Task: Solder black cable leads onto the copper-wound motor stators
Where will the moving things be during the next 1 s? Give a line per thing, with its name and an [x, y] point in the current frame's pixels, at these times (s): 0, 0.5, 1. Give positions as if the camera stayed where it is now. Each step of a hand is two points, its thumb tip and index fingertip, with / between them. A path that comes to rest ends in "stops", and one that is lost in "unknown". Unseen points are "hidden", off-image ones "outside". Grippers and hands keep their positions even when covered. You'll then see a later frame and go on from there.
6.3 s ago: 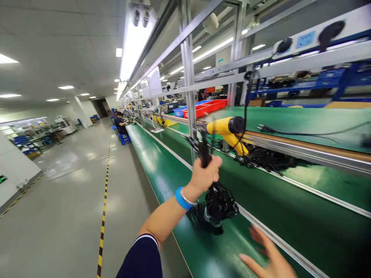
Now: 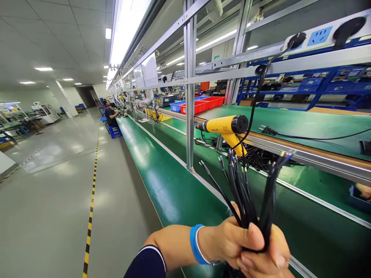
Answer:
bundle of black cables: [252, 220] [238, 237] [194, 172]
left hand: [246, 223]/[260, 250] [189, 178]/[200, 196] [148, 108]/[165, 112]

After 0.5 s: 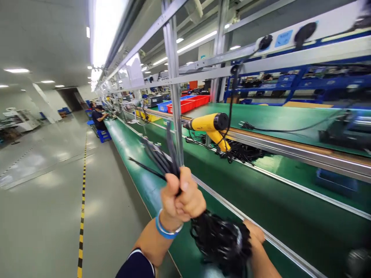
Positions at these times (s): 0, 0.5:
bundle of black cables: [212, 232] [179, 172]
left hand: [167, 181]/[180, 196] [127, 113]/[144, 116]

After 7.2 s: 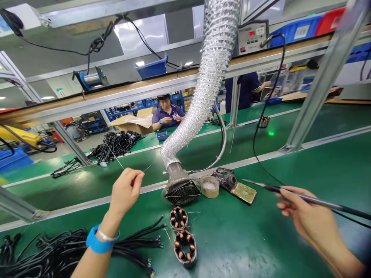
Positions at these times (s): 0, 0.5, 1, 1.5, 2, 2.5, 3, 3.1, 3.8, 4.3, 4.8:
soldering iron: [301, 198] [210, 245] outside [182, 271] [196, 263] [203, 266] [205, 263] [205, 264] hidden hidden [205, 269]
copper-wound motor stator: [185, 248] [185, 248] [185, 248] [185, 248] [190, 270] [195, 274] [196, 274] [196, 274] hidden hidden [199, 272]
solder wire strand: [119, 162] [109, 196] [85, 226] [81, 214] [125, 202] [133, 198] stops
left hand: [143, 174]/[144, 177] [132, 228]/[137, 227] outside/[157, 246] [125, 257]/[132, 256] [167, 241]/[171, 251] [171, 256]/[168, 264] outside [176, 264]/outside outside [53, 229]/[57, 231] outside
right hand: [271, 188]/[277, 187] [194, 223]/[198, 217] [175, 264]/[163, 272] unknown

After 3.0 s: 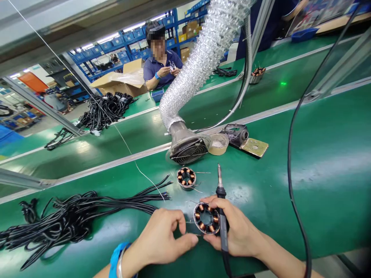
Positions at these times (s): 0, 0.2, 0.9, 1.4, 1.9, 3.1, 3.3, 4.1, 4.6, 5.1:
soldering iron: [222, 215] [222, 216] hidden hidden [223, 220] [249, 242] [237, 243] [221, 249] [213, 236] [215, 219]
single black cable: hidden hidden hidden hidden [142, 246] [125, 252] [124, 250] [113, 254] [109, 250] [114, 244]
left hand: [194, 235]/[181, 234] [189, 215]/[183, 230] [202, 256]/[209, 256] [49, 202]/[58, 202] [133, 248]/[133, 253] [206, 239]/[197, 238] [199, 228]/[195, 233] [187, 208]/[187, 219] [193, 218]/[188, 228] [189, 202]/[183, 212]

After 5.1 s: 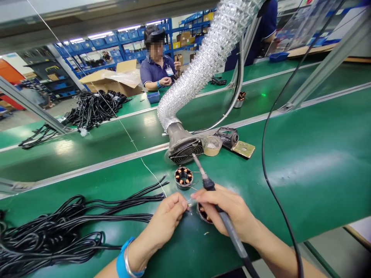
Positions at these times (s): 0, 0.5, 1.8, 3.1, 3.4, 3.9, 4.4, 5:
soldering iron: [221, 210] [254, 205] [215, 208] [243, 204] [246, 197] [243, 197] [243, 200] [243, 217]
single black cable: [113, 247] [121, 244] [129, 244] [131, 241] [132, 242] stops
right hand: [206, 202]/[196, 203] [234, 199]/[227, 194] [195, 199]/[188, 192] [222, 201]/[212, 188] [227, 195]/[223, 193] [226, 196]/[222, 192] [224, 199]/[218, 196] [229, 218]/[217, 209]

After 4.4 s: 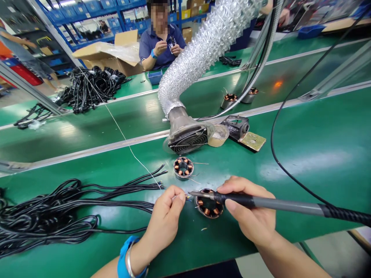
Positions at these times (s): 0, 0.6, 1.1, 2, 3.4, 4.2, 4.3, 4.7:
soldering iron: [252, 202] [253, 225] [251, 223] [223, 210] [216, 213] [272, 228] [271, 228] [269, 234]
single black cable: [125, 232] [125, 231] [125, 232] [123, 234] [120, 236] stops
left hand: [182, 193]/[182, 204] [183, 193]/[182, 204] [183, 193]/[183, 206] [188, 201]/[186, 212] [184, 197]/[180, 210] stops
right hand: [228, 198]/[222, 194] [233, 221]/[222, 213] [234, 220]/[222, 213] [200, 199]/[190, 194] [200, 200]/[190, 199] [247, 215]/[237, 210] [247, 215]/[237, 210] [244, 221]/[235, 216]

